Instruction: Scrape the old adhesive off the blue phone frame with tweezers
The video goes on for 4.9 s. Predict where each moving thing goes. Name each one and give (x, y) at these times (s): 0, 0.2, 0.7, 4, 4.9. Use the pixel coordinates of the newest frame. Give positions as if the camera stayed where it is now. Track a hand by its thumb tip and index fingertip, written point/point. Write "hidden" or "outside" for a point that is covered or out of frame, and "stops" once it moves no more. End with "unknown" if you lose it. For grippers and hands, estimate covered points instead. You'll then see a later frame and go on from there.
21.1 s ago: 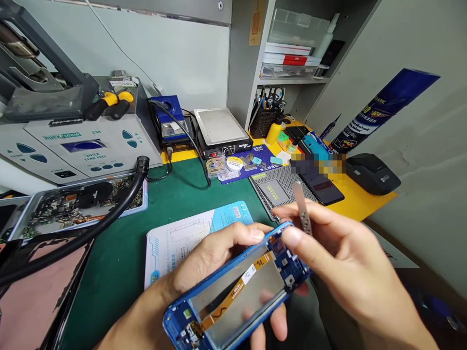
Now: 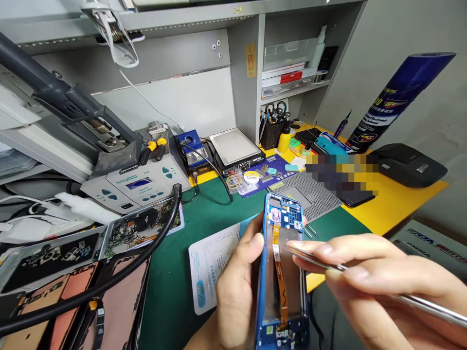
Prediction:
blue phone frame: (283, 272) (286, 274) (276, 253) (239, 218) (235, 216)
metal tweezers: (376, 285) (391, 287) (389, 241) (316, 327) (322, 332)
left hand: (263, 230)/(286, 209) (265, 228)/(281, 203) (261, 226)/(251, 199) (241, 219)/(237, 218) (237, 218)/(241, 218)
right hand: (328, 283)/(332, 278) (329, 271)/(336, 276) (333, 260)/(319, 254) (258, 286)/(258, 259) (275, 276)/(267, 269)

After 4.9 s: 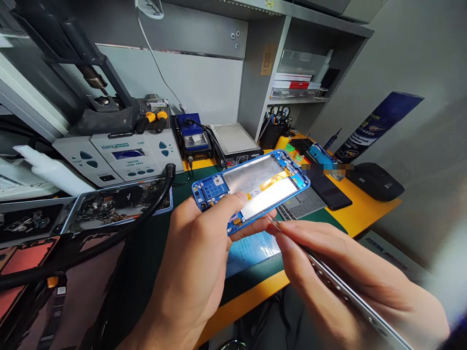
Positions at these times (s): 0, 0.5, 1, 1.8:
metal tweezers: (340, 288) (336, 286) (327, 285) (340, 285)
right hand: (287, 247)/(286, 236) (283, 248)/(275, 231) (274, 251)/(269, 237) (283, 240)/(279, 233)

